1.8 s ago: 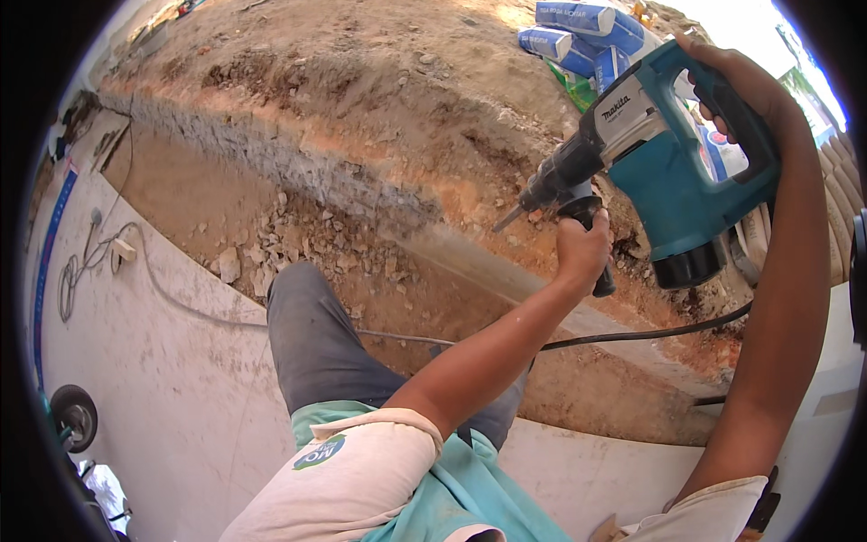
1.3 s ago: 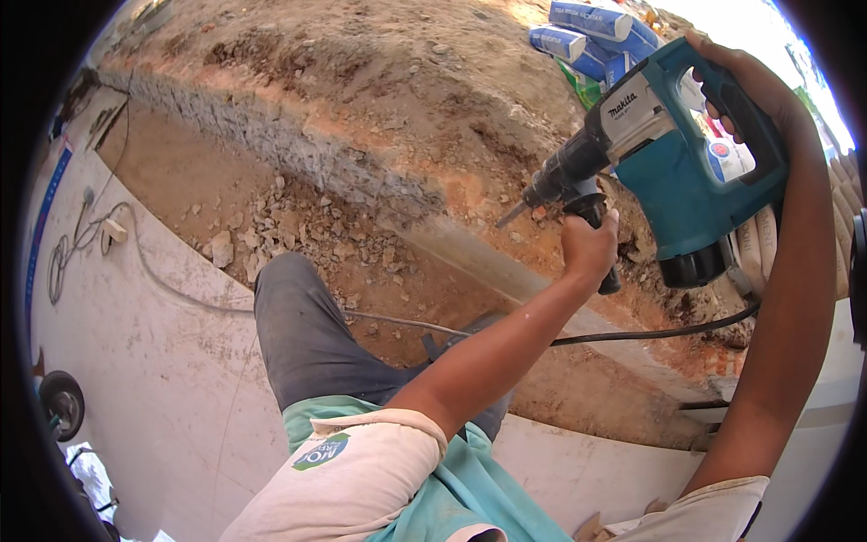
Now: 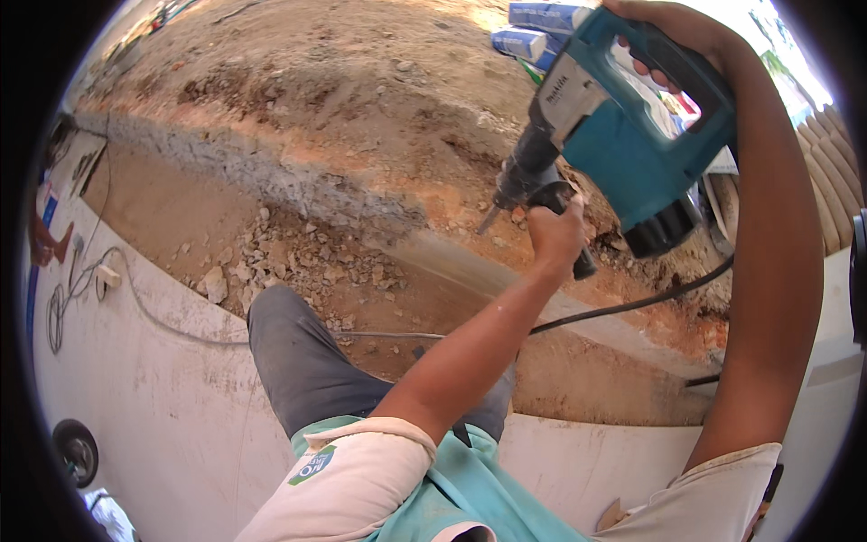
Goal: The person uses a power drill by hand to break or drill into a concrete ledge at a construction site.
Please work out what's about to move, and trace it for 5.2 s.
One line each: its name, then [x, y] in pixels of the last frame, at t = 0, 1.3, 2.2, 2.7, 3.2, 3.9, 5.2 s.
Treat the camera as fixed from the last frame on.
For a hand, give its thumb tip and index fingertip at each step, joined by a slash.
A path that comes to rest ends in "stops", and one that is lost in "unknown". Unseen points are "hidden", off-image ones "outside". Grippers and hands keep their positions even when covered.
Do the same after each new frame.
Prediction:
teal Makita hammer drill: [607, 129] [609, 127] [614, 132] [620, 144] [627, 151] [634, 139] [643, 181]
left hand: [578, 195]/[574, 213] [584, 196]/[573, 203] [588, 201]/[583, 207] [587, 209]/[582, 219] [592, 208]/[586, 217] [594, 206]/[588, 221] [598, 227]/[589, 242]
right hand: outside/[628, 40] outside/[617, 28] outside/[628, 43] [613, 11]/[652, 64] [641, 26]/[662, 68] [635, 6]/[649, 46] [667, 39]/[681, 88]

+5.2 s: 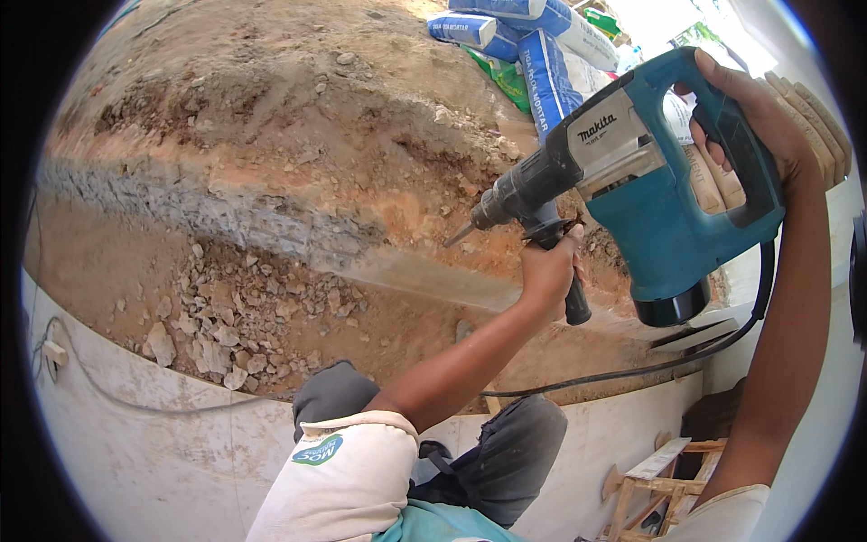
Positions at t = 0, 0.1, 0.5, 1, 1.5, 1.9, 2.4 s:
teal Makita hammer drill: [639, 183] [638, 172] [628, 149] [633, 155] [633, 166] [632, 191] [633, 208]
left hand: [579, 228]/[571, 244] [577, 221]/[568, 237] [572, 208]/[560, 219] [570, 216]/[561, 227] [568, 218]/[562, 237] [569, 237]/[561, 246] [563, 250]/[557, 255]
right hand: [693, 48]/[686, 91] [680, 39]/[676, 81] [664, 18]/[666, 58] [666, 22]/[668, 63] [672, 34]/[673, 74] [686, 60]/[683, 96] [698, 80]/[693, 115]

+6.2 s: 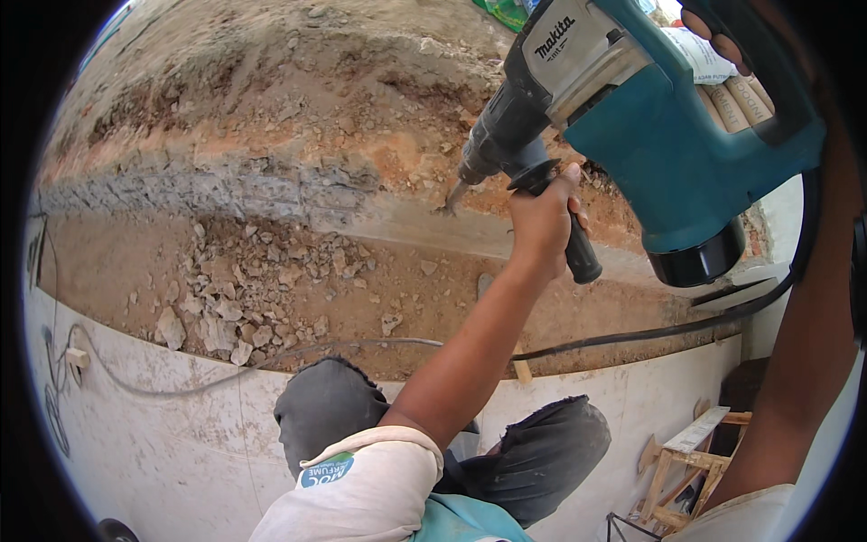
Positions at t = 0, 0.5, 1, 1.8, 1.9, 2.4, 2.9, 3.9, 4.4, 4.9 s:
teal Makita hammer drill: [639, 108] [632, 114] [619, 179] [682, 285] [726, 306] [665, 204] [641, 167] [621, 276] [586, 101] [504, 62]
left hand: [574, 169]/[567, 186] [567, 175]/[562, 190] [558, 223]/[553, 228] [595, 267]/[584, 289] [622, 273]/[606, 296] [568, 207]/[558, 232] [553, 209]/[547, 213] [546, 176]/[548, 165] [538, 117]/[558, 120] [495, 119]/[524, 114]

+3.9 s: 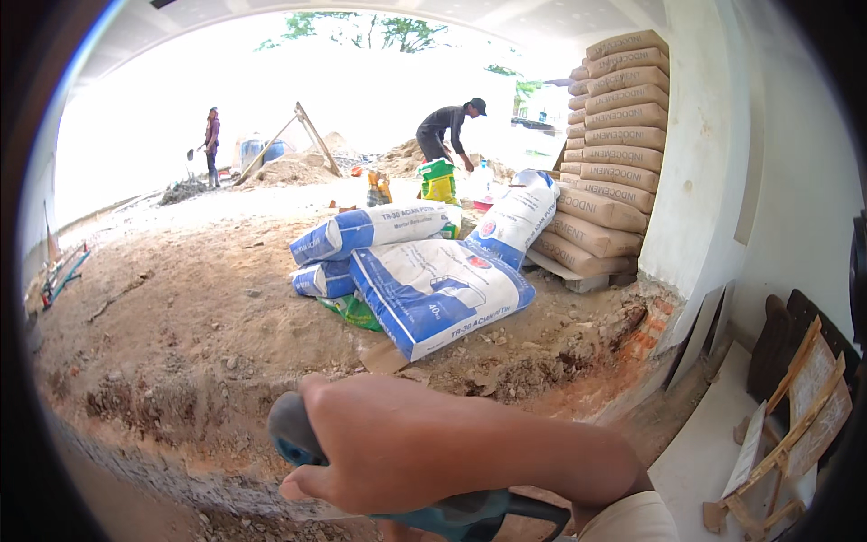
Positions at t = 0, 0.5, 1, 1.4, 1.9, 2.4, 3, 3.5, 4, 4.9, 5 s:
teal Makita hammer drill: [420, 518] [360, 440] [316, 437] [319, 433] [328, 403] [312, 393] [315, 393] [305, 399] [336, 399] [359, 407] [359, 407]
left hand: [395, 463]/[401, 450] [366, 437]/[387, 424] [347, 446]/[365, 432] [346, 438]/[365, 425] [355, 434]/[365, 433] [363, 426]/[370, 427] [358, 428]/[372, 417] [358, 431]/[370, 421] [370, 435]/[372, 440] [388, 439]/[390, 442] [388, 439]/[390, 443]
right hand: [306, 485]/[342, 440] [264, 409]/[282, 374] [211, 404]/[234, 372] [205, 411]/[242, 369] [210, 365]/[262, 328] [232, 327]/[267, 314] [245, 319]/[269, 303] [245, 323]/[257, 311] [224, 335]/[264, 299] [239, 349]/[291, 352] [240, 350]/[291, 350]

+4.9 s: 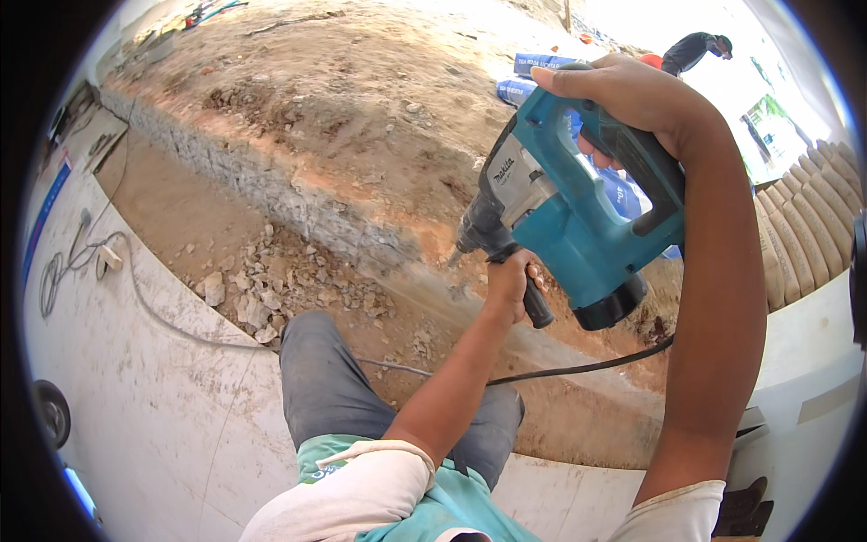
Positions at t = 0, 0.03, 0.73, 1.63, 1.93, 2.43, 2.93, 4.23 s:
teal Makita hammer drill: [558, 210] [558, 210] [560, 243] [556, 238] [552, 244] [529, 270] [509, 261] [500, 302]
left hand: [529, 255]/[529, 259] [528, 255]/[528, 260] [523, 261]/[524, 278] [521, 256]/[522, 270] [517, 260]/[519, 273] [505, 272]/[510, 276] [497, 265]/[506, 265] [495, 276]/[507, 270]
right hand: [540, 84]/[573, 123] [540, 85]/[573, 122] [551, 134]/[592, 136] [541, 122]/[579, 135] [535, 132]/[569, 144] [512, 169]/[562, 209] [458, 170]/[520, 188] [445, 236]/[494, 235]

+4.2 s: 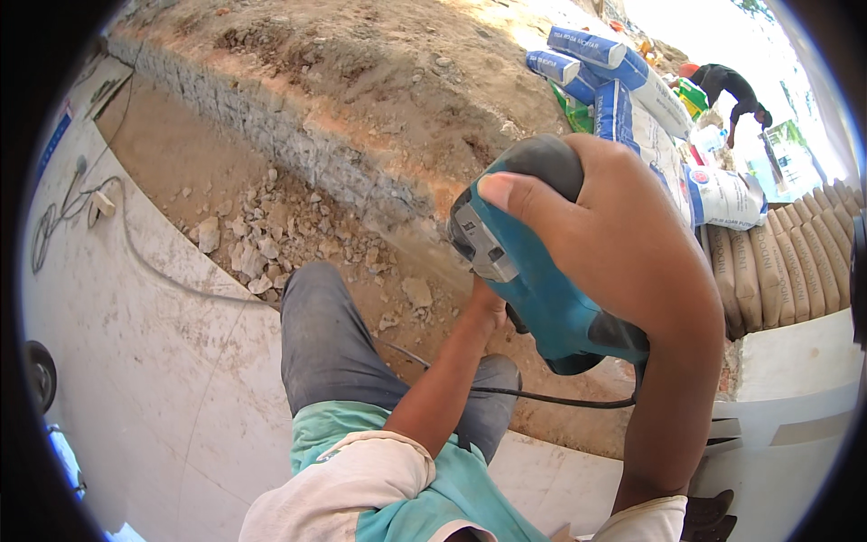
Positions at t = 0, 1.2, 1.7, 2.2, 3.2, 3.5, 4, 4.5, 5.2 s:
teal Makita hammer drill: [528, 271] [541, 306] [543, 305] [531, 321] [539, 300] [538, 300] [544, 281] [535, 290] [528, 273]
left hand: [518, 243]/[528, 239] [519, 288]/[521, 279] [513, 294]/[513, 285] [515, 300]/[515, 291] [511, 283]/[514, 280] [511, 279]/[512, 274] [508, 272]/[508, 270] [508, 274]/[506, 271] [502, 288]/[501, 285]
right hand: [505, 189]/[547, 198] [548, 285]/[581, 287] [561, 276]/[584, 292] [540, 303]/[573, 307] [550, 261]/[574, 276] [554, 254]/[575, 266] [560, 216]/[572, 234] [550, 233]/[563, 249] [552, 205]/[563, 229]

